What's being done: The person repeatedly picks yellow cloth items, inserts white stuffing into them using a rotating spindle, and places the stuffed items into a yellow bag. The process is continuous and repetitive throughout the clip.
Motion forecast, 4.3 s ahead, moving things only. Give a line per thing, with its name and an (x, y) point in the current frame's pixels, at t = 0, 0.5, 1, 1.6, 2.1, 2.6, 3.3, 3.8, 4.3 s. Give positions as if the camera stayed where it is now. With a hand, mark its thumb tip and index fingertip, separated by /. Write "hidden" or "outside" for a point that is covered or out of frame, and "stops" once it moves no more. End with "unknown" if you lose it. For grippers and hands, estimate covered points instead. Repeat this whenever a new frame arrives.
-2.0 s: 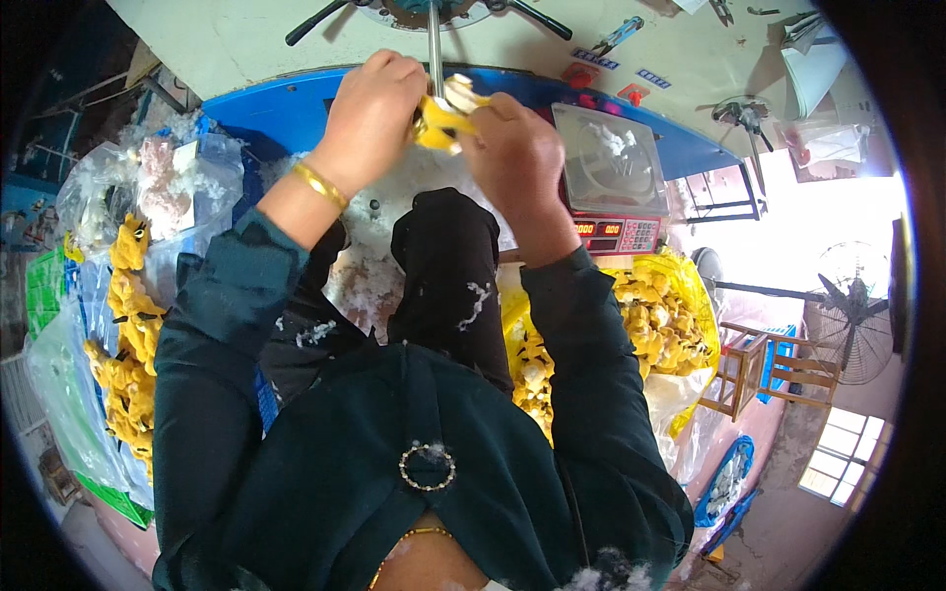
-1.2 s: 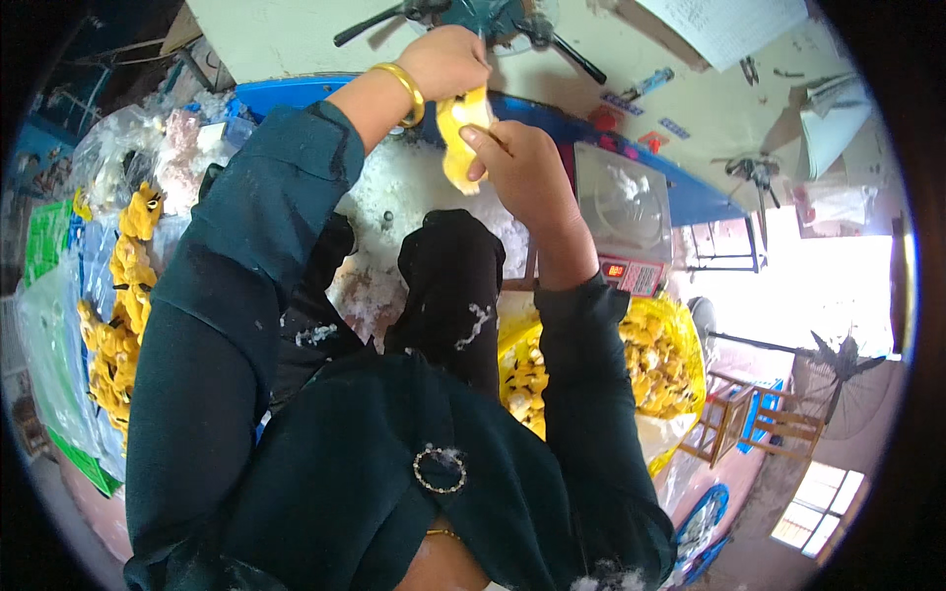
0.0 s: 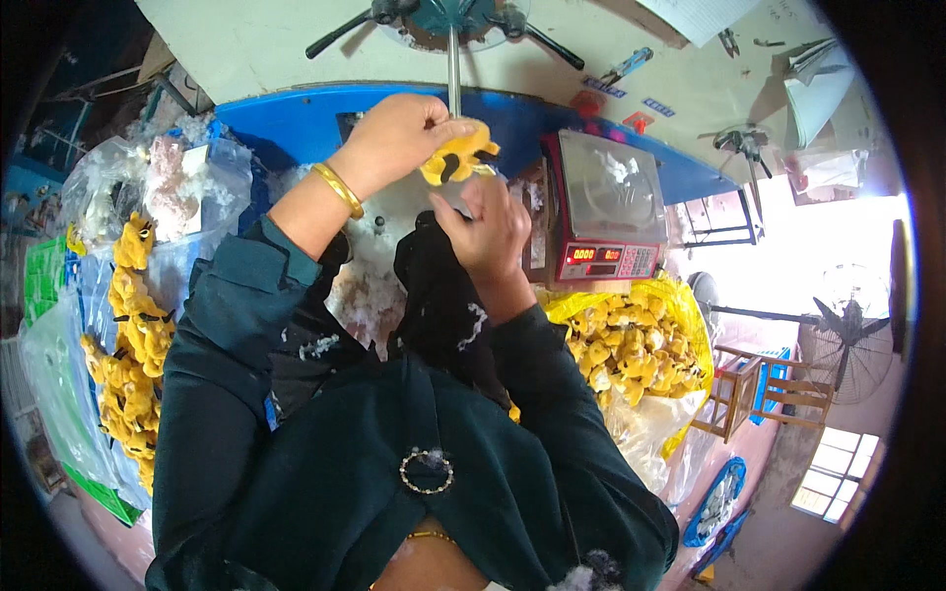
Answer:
yellow plush toy: (458, 151) (453, 134) (443, 152) (448, 134) (446, 93) (443, 100) (436, 94) (440, 111) (454, 120)
left hand: (474, 129)/(436, 145) (469, 171)/(424, 156) (429, 190)/(409, 168) (442, 149)/(435, 187) (445, 140)/(433, 132) (463, 131)/(469, 149) (446, 113)/(447, 116) (426, 119)/(433, 113) (467, 121)/(477, 127)
right hand: (438, 193)/(469, 197) (479, 75)/(465, 87) (486, 120)/(461, 134) (466, 96)/(445, 96) (441, 71)/(432, 57) (436, 73)/(429, 74) (463, 54)/(452, 61) (477, 77)/(459, 79) (441, 84)/(427, 85)

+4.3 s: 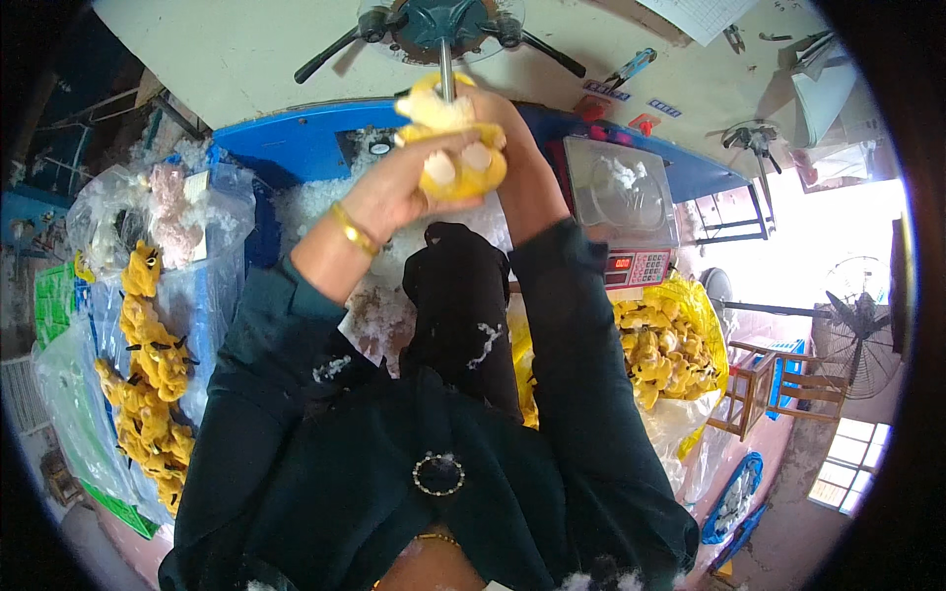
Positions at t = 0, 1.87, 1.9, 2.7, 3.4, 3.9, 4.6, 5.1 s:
yellow plush toy: (451, 140) (543, 260) (560, 264) hidden hidden hidden hidden hidden
yellow plush toy: (142, 272) (142, 272) (142, 272) (146, 252) (397, 296) (451, 195) (436, 153) (446, 169)
left hand: (464, 143)/(476, 146) (408, 274)/(405, 257) (358, 259)/(349, 244) (147, 273)/(145, 273) (378, 279)/(383, 268) (432, 209)/(431, 194) (434, 112)/(413, 113) (463, 93)/(440, 98)
right hand: (435, 104)/(421, 105) (556, 223)/(549, 205) (578, 235)/(573, 221) (459, 263)/(456, 246) (398, 272)/(401, 261) (485, 196)/(491, 187) (442, 175)/(467, 170) (439, 159)/(463, 172)

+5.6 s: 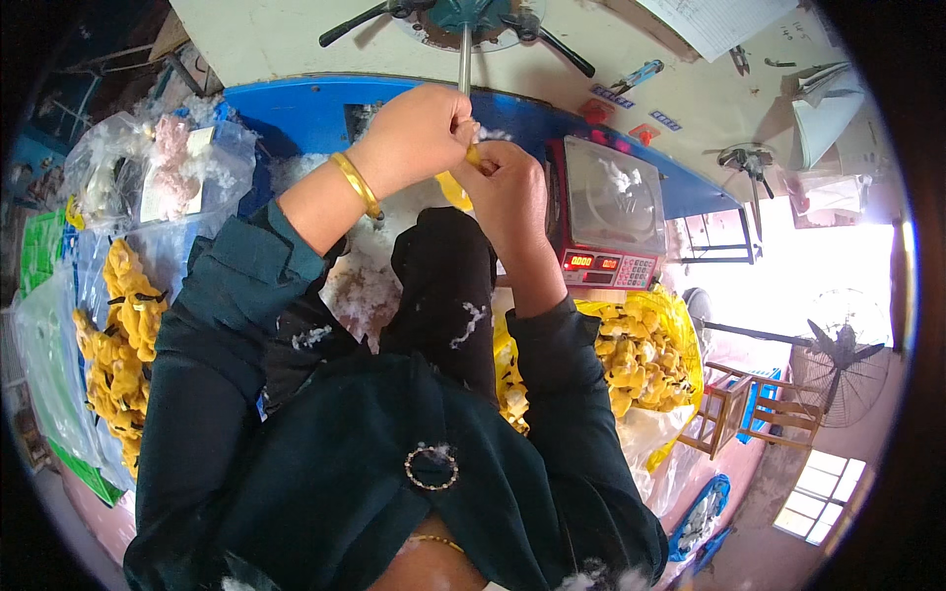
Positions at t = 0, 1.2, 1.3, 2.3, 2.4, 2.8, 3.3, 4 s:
yellow plush toy: (460, 177) (452, 150) (451, 149) (443, 160) (446, 164) (455, 119) (451, 113) (455, 101)
left hand: (473, 128)/(450, 135) (477, 122)/(441, 150) (476, 122)/(440, 151) (429, 198)/(416, 165) (432, 214)/(421, 179) (458, 125)/(449, 166) (443, 156)/(435, 151) (492, 125)/(493, 136)
right hand: (449, 164)/(475, 168) (477, 135)/(475, 149) (480, 135)/(474, 147) (481, 140)/(463, 145) (447, 160)/(460, 152) (474, 83)/(453, 80) (450, 81)/(442, 72) (471, 54)/(465, 60)

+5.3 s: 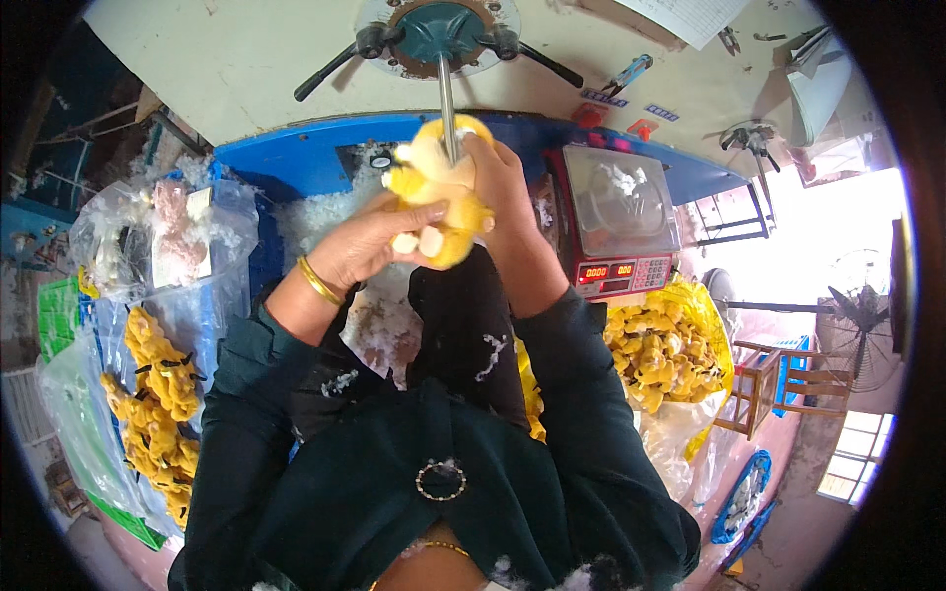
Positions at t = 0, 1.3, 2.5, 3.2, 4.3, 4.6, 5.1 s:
yellow plush toy: (440, 192) (439, 187) (614, 213) (619, 256) hidden hidden hidden
yellow plush toy: (174, 387) (174, 387) (174, 387) (174, 387) (229, 323) (299, 322) (401, 335)
left hand: (437, 206)/(452, 194) (433, 165)/(464, 176) (379, 274)/(396, 287) (345, 325)/(352, 329) (218, 339)/(210, 326) (287, 334)/(279, 311) (376, 317)/(382, 310)
right hand: (469, 135)/(448, 140) (416, 156)/(420, 155) (624, 273)/(631, 276) (619, 282)/(624, 268) (357, 314)/(352, 304) (324, 292)/(313, 287) (406, 324)/(402, 305)

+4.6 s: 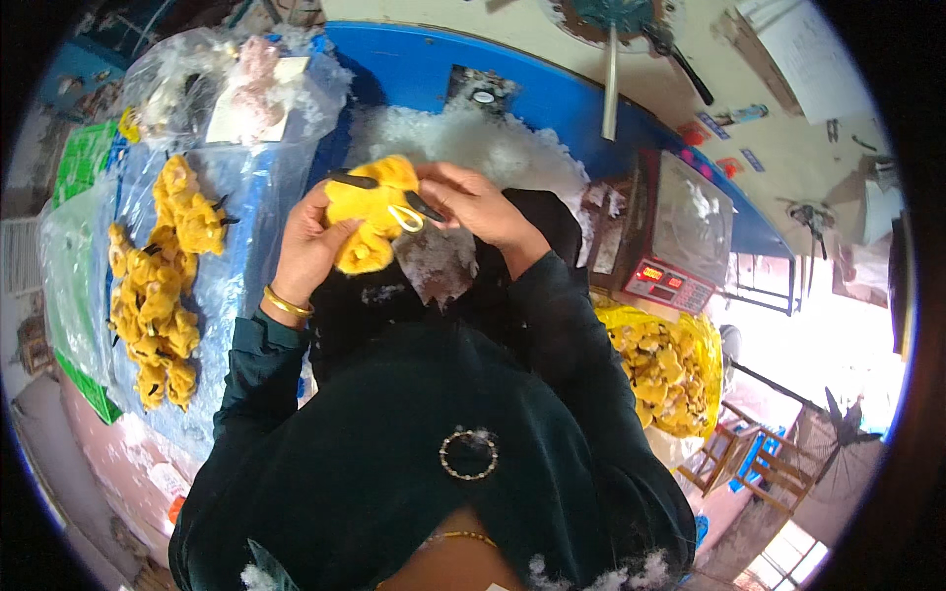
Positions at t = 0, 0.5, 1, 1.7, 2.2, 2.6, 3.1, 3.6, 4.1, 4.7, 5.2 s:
yellow plush toy: (374, 211) (488, 257) (586, 179) (597, 166) (603, 152) (595, 141) (574, 159) (571, 162) (600, 139) (584, 124) (572, 135)
left hand: (358, 218)/(361, 191) (478, 227)/(483, 224) (563, 163)/(577, 141) (570, 123)/(583, 116) (574, 111)/(587, 106) (578, 88)/(584, 83) (608, 115)/(590, 122) (613, 100)/(588, 101) (609, 122)/(577, 106) (609, 136)/(560, 131) (581, 168)/(559, 136)
right hand: (422, 186)/(405, 179) (508, 245)/(507, 225) (613, 178)/(624, 181) (622, 180)/(636, 188) (626, 173)/(638, 176) (604, 153)/(617, 154) (574, 174)/(588, 175) (584, 133)/(601, 141) (613, 141)/(616, 117) (621, 107)/(602, 115) (617, 104)/(592, 108)

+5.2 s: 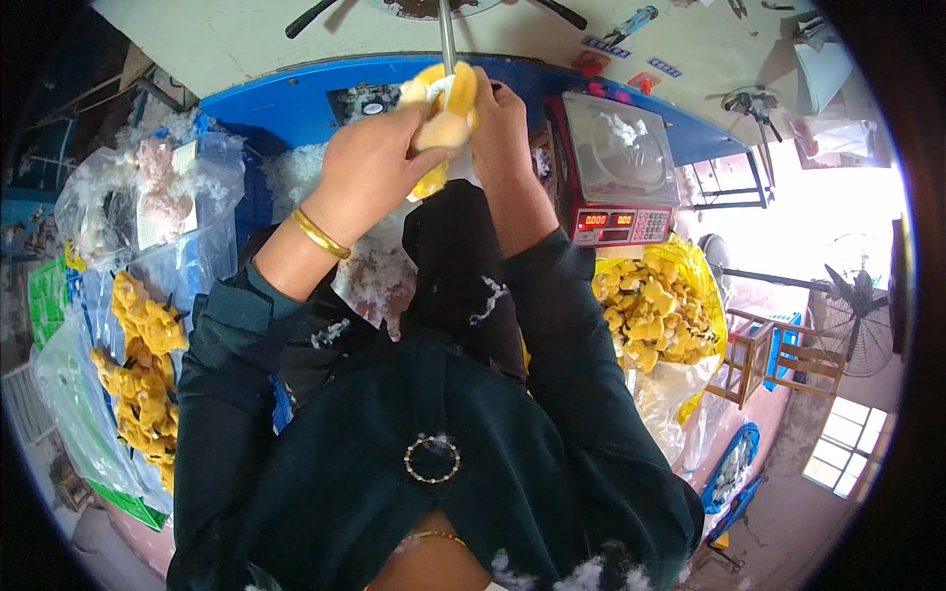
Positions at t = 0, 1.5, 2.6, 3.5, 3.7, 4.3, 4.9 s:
yellow plush toy: (440, 121) (443, 114) (433, 103) (454, 76) (447, 113) (453, 96) (451, 136)
left hand: (451, 154)/(421, 130) (458, 168)/(454, 150) (418, 105)/(419, 105) (461, 71)/(471, 77) (455, 101)/(470, 108) (453, 82)/(467, 92) (462, 116)/(472, 128)
right hand: (477, 70)/(457, 84) (450, 67)/(428, 68) (480, 56)/(454, 54) (425, 55)/(420, 54) (431, 72)/(425, 67) (440, 54)/(420, 61) (453, 75)/(429, 81)

